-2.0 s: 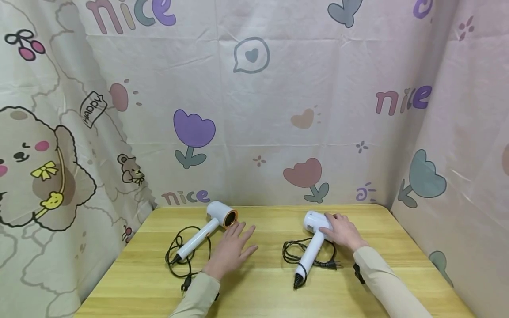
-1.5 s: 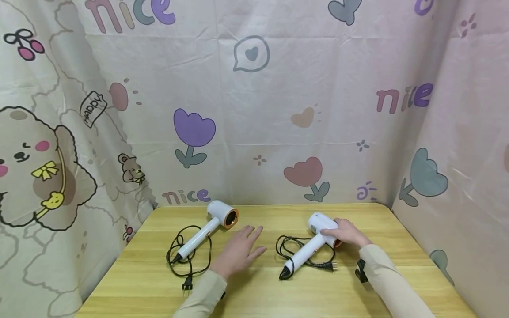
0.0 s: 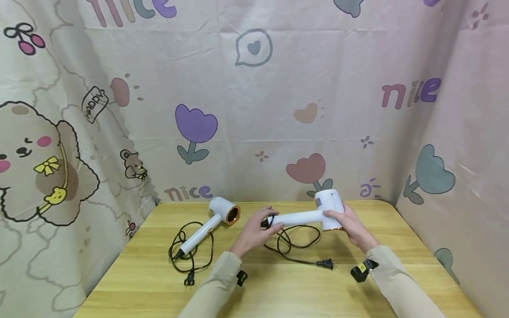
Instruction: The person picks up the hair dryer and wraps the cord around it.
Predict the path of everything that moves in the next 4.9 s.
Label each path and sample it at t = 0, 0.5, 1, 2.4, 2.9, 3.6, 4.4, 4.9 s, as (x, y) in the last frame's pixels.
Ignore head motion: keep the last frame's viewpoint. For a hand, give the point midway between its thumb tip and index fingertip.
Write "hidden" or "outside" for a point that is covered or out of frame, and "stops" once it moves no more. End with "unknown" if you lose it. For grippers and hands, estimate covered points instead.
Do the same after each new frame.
white hair dryer with black cord: (314, 216) (313, 209) (309, 206) (316, 207) (321, 212) (323, 205) (323, 205) (320, 210)
left hand: (276, 222) (264, 207) (260, 204) (264, 211) (264, 200) (267, 209) (273, 223) (268, 215)
right hand: (324, 209) (325, 204) (322, 199) (328, 195) (332, 200) (335, 200) (338, 193) (332, 195)

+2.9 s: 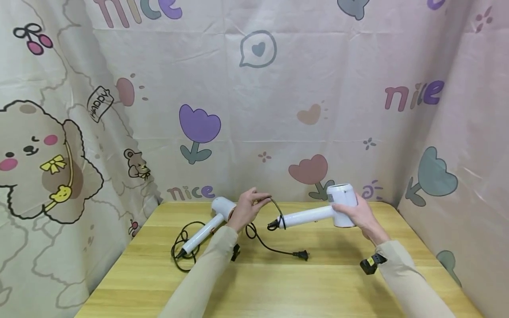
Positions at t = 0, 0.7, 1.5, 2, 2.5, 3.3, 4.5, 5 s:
white hair dryer with black cord: (324, 213) (325, 206) (326, 206) (322, 211) (325, 213) (326, 217) (328, 203) (328, 204)
left hand: (266, 201) (269, 210) (275, 223) (270, 215) (265, 207) (262, 202) (276, 218) (278, 220)
right hand: (334, 201) (338, 201) (341, 194) (334, 196) (338, 197) (334, 204) (341, 203) (344, 193)

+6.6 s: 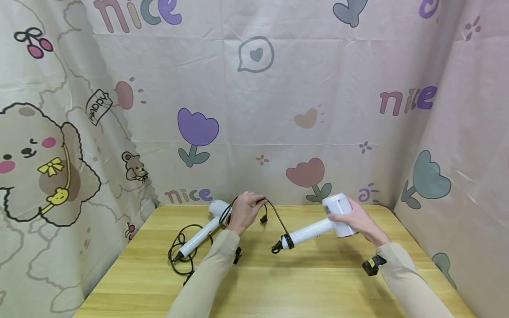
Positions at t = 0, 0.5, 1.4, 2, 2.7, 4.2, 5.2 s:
white hair dryer with black cord: (323, 226) (326, 220) (334, 205) (334, 207) (327, 215) (330, 217) (330, 207)
left hand: (262, 202) (263, 213) (288, 232) (285, 217) (276, 203) (269, 196) (281, 224)
right hand: (329, 210) (336, 208) (351, 198) (350, 195) (338, 200) (340, 201) (344, 203)

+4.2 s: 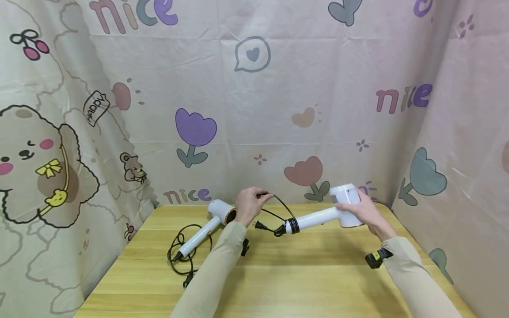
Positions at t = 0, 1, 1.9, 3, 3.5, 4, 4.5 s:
white hair dryer with black cord: (328, 215) (328, 206) (329, 208) (327, 217) (329, 220) (334, 208) (334, 198)
left hand: (267, 195) (280, 223) (285, 231) (280, 205) (269, 200) (270, 208) (283, 216)

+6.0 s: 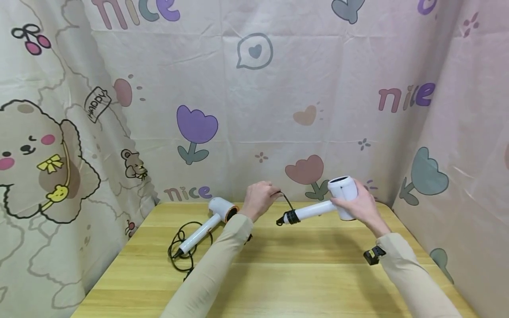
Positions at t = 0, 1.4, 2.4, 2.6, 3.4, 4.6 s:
white hair dryer with black cord: (325, 207) (333, 203) (335, 198) (334, 200) (326, 213) (330, 221)
left hand: (278, 196) (274, 211) (292, 219) (290, 211) (281, 206) (272, 202)
right hand: (338, 190) (347, 196) (353, 191) (352, 189) (339, 197) (340, 206)

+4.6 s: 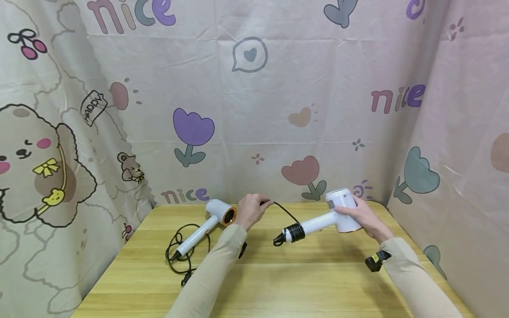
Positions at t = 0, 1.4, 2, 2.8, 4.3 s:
white hair dryer with black cord: (326, 220) (330, 204) (321, 212) (310, 216) (326, 237)
left hand: (269, 203) (289, 225) (282, 202) (281, 204) (305, 247)
right hand: (335, 205) (348, 197) (333, 199) (320, 200) (331, 226)

